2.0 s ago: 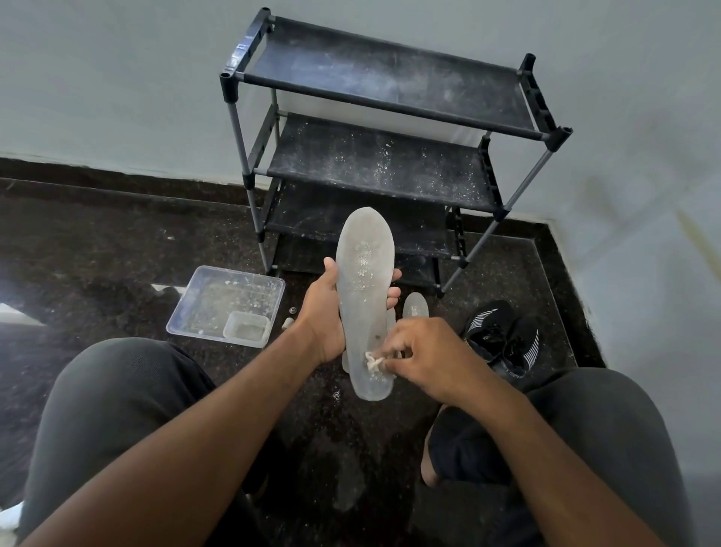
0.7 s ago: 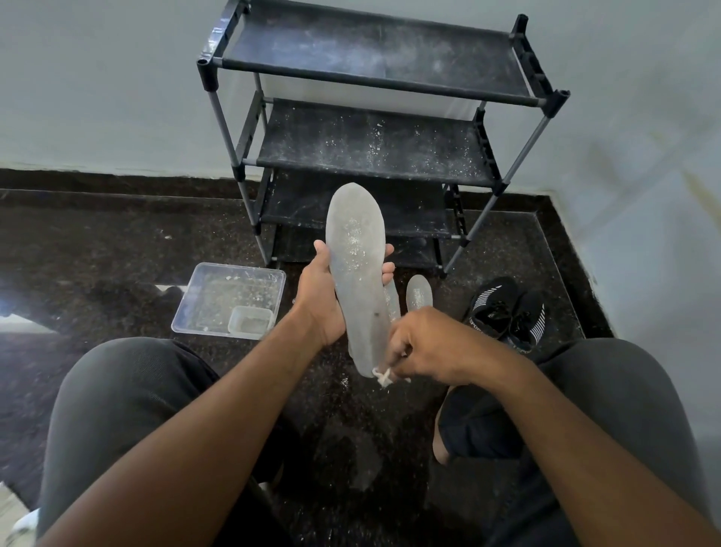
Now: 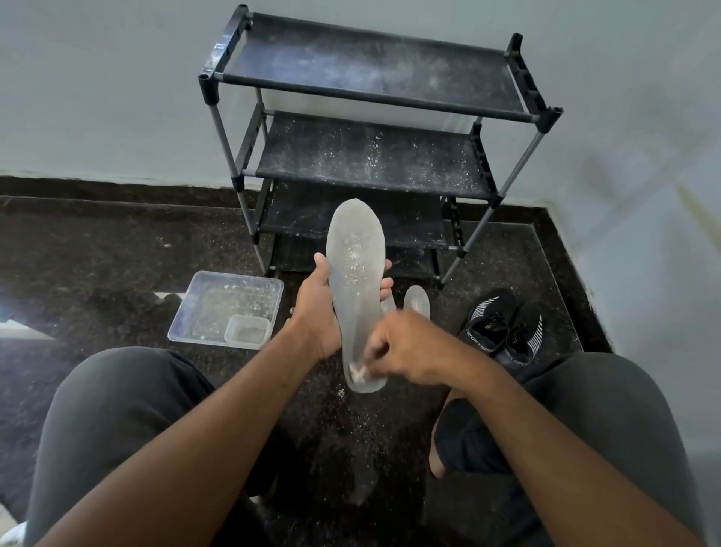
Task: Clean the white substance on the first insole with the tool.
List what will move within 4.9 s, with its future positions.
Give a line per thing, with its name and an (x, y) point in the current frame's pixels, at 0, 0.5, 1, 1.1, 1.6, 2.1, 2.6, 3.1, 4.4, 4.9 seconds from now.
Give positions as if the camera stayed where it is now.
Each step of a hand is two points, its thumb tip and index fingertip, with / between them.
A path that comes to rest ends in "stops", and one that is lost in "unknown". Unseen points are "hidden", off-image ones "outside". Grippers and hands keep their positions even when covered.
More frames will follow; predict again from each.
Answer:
grey insole: (356, 294) (363, 308) (369, 309) (377, 314) (379, 316) (374, 307) (367, 304) (364, 303) (374, 306) (370, 305)
small crumpled white wipe: (358, 372) (359, 337) (365, 309) (383, 274) (380, 274) (366, 307) (380, 342) (389, 329) (387, 306) (386, 390)
left hand: (318, 254)/(377, 268) (325, 258)/(383, 271) (329, 252)/(388, 272) (337, 254)/(393, 273) (347, 260)/(395, 278) (339, 255)/(390, 273) (330, 257)/(391, 266) (327, 257)/(386, 265) (332, 247)/(393, 264) (335, 250)/(387, 260)
right hand: (360, 376)/(358, 373) (358, 337)/(354, 334) (364, 307)/(363, 310) (390, 277)/(385, 274) (386, 275)/(379, 271) (365, 310)/(366, 313) (379, 341)/(377, 341) (390, 331)/(385, 330) (388, 303)/(383, 301) (388, 386)/(383, 388)

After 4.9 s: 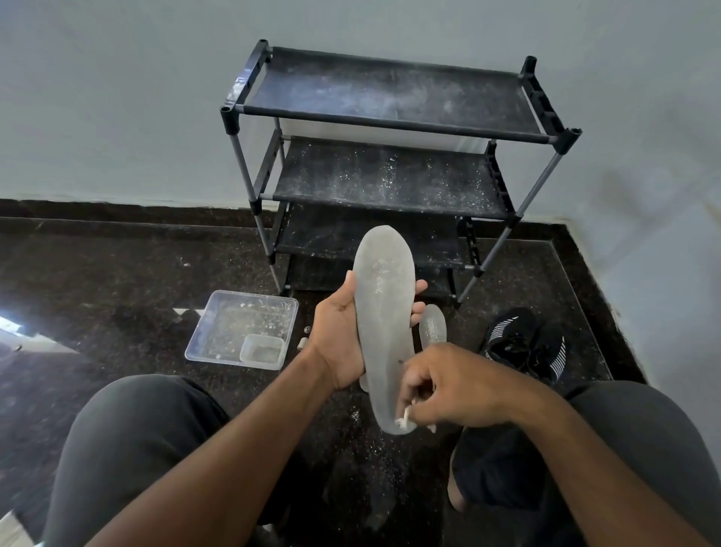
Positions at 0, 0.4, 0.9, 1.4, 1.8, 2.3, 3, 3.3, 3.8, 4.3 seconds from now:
grey insole: (385, 328) (387, 326) (378, 321) (387, 330) (391, 338) (402, 355) (398, 358) (397, 359) (401, 365) (406, 375)
small crumpled white wipe: (403, 421) (366, 344) (384, 400) (385, 331) (405, 309) (407, 299) (411, 299) (396, 316) (414, 286) (428, 278)
left hand: (350, 273)/(402, 282) (346, 268)/(406, 282) (338, 271)/(400, 276) (346, 275)/(397, 283) (349, 277)/(399, 289) (375, 292)/(419, 304) (369, 284)/(416, 304) (369, 283)/(416, 305) (378, 289)/(420, 308) (392, 295)/(435, 321)
right hand: (405, 417)/(399, 418) (365, 347)/(361, 343) (386, 403)/(384, 400) (381, 335)/(381, 327) (403, 311)/(404, 303) (406, 300)/(402, 288) (408, 302)/(407, 290) (394, 317)/(392, 310) (414, 289)/(416, 279) (432, 279)/(429, 271)

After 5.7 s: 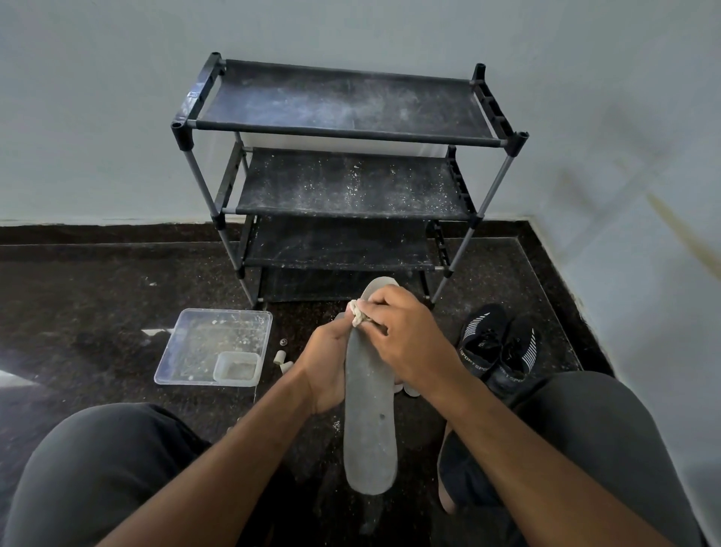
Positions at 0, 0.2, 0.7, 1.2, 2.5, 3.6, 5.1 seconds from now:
small crumpled white wipe: (357, 312) (387, 288) (364, 308) (359, 320) (354, 372) (374, 310) (380, 288)
left hand: (357, 306)/(395, 317) (355, 303)/(397, 321) (341, 298)/(387, 314) (340, 298)/(386, 317) (328, 293)/(378, 316) (334, 292)/(380, 306) (357, 302)/(392, 322)
right hand: (360, 318)/(357, 310) (390, 291)/(387, 283) (369, 306)/(363, 308) (357, 317)/(357, 320) (342, 375)/(352, 379) (378, 302)/(369, 296) (392, 290)/(385, 288)

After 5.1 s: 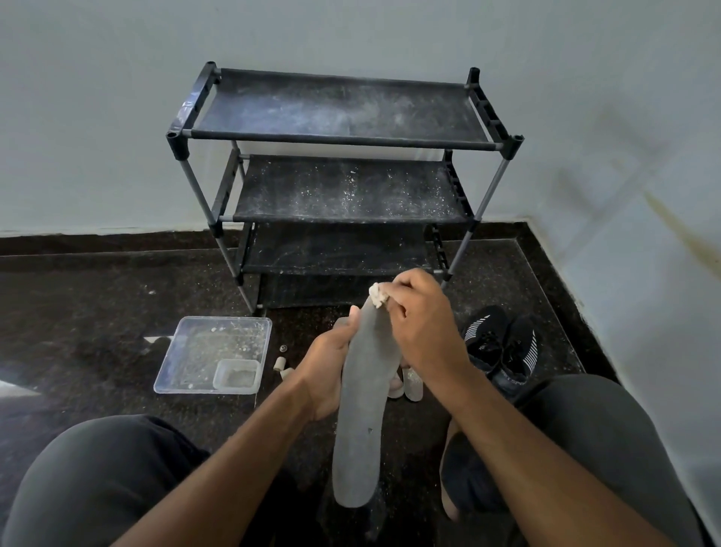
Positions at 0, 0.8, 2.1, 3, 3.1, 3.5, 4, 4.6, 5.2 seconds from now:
grey insole: (365, 395) (361, 387) (357, 376) (362, 368) (359, 368) (360, 366) (364, 367) (356, 367) (353, 362)
small crumpled white wipe: (377, 294) (382, 300) (357, 329) (346, 332) (342, 334) (339, 337) (356, 323) (340, 350) (355, 341)
left hand: (354, 309)/(390, 328) (346, 303)/(391, 327) (332, 297)/(377, 315) (327, 295)/(375, 313) (325, 294)/(374, 315) (323, 289)/(376, 309) (339, 295)/(387, 314) (323, 293)/(371, 313) (316, 294)/(367, 309)
right hand: (390, 296)/(383, 294) (395, 299)/(386, 304) (367, 329)/(361, 334) (353, 325)/(353, 323) (343, 333)/(346, 327) (344, 335)/(340, 334) (363, 320)/(369, 332) (344, 348)/(352, 359) (357, 335)/(371, 351)

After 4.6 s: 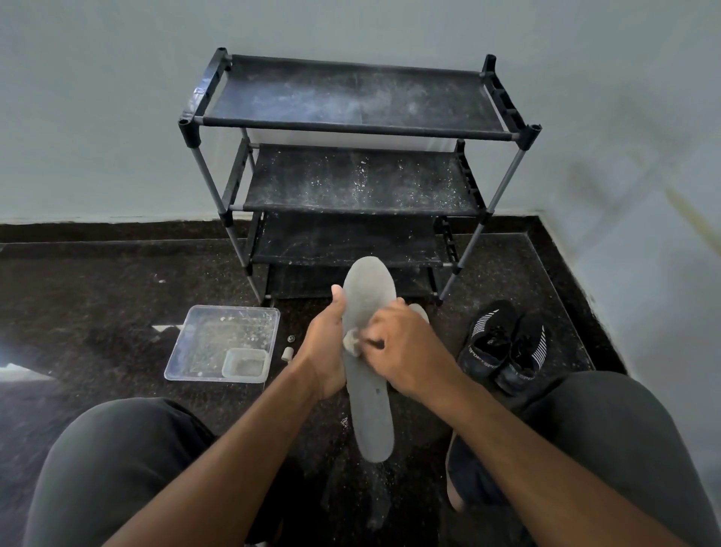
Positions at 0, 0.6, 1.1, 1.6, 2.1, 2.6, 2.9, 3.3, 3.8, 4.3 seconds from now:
grey insole: (367, 358) (364, 352) (359, 354) (364, 360) (360, 346) (362, 348) (364, 348) (367, 337) (373, 335) (382, 315)
small crumpled white wipe: (351, 341) (367, 332) (353, 360) (367, 315) (354, 332) (343, 343) (344, 353) (367, 311) (365, 310) (379, 292)
left hand: (335, 283)/(383, 304) (328, 284)/(378, 301) (330, 287)/(377, 300) (343, 285)/(386, 305) (323, 277)/(377, 294) (323, 279)/(371, 298) (326, 278)/(376, 296) (346, 280)/(388, 299) (345, 279)/(394, 296) (357, 282)/(400, 294)
right hand: (356, 338)/(363, 349) (369, 325)/(383, 342) (355, 352)/(355, 357) (376, 315)/(377, 318) (364, 330)/(365, 334) (351, 341)/(348, 348) (347, 348)/(353, 362) (376, 309)/(371, 303) (366, 314)/(365, 302) (380, 295)/(380, 286)

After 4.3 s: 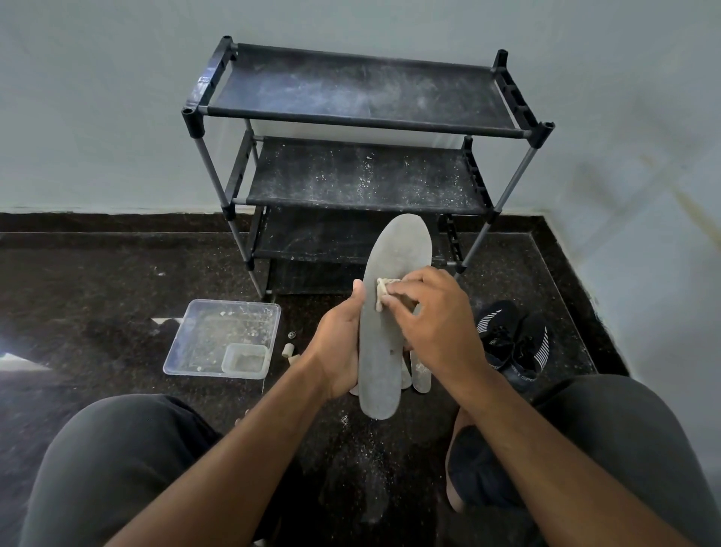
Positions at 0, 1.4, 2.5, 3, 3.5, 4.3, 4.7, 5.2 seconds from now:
grey insole: (388, 315) (372, 310) (369, 300) (346, 279) (335, 280) (334, 279) (334, 283) (341, 288)
small crumpled white wipe: (385, 291) (365, 349) (370, 322) (367, 328) (365, 365) (361, 347) (380, 350) (383, 340)
left hand: (363, 281)/(407, 293) (338, 280)/(387, 297) (334, 274)/(376, 292) (303, 265)/(358, 274) (293, 265)/(352, 270) (289, 265)/(350, 270) (291, 269)/(347, 275) (301, 272)/(358, 280)
right hand: (387, 294)/(386, 285) (356, 342)/(361, 348) (373, 321)/(366, 324) (369, 327)/(366, 329) (365, 360)/(360, 357) (363, 347)/(357, 330) (376, 348)/(374, 350) (378, 339)/(380, 340)

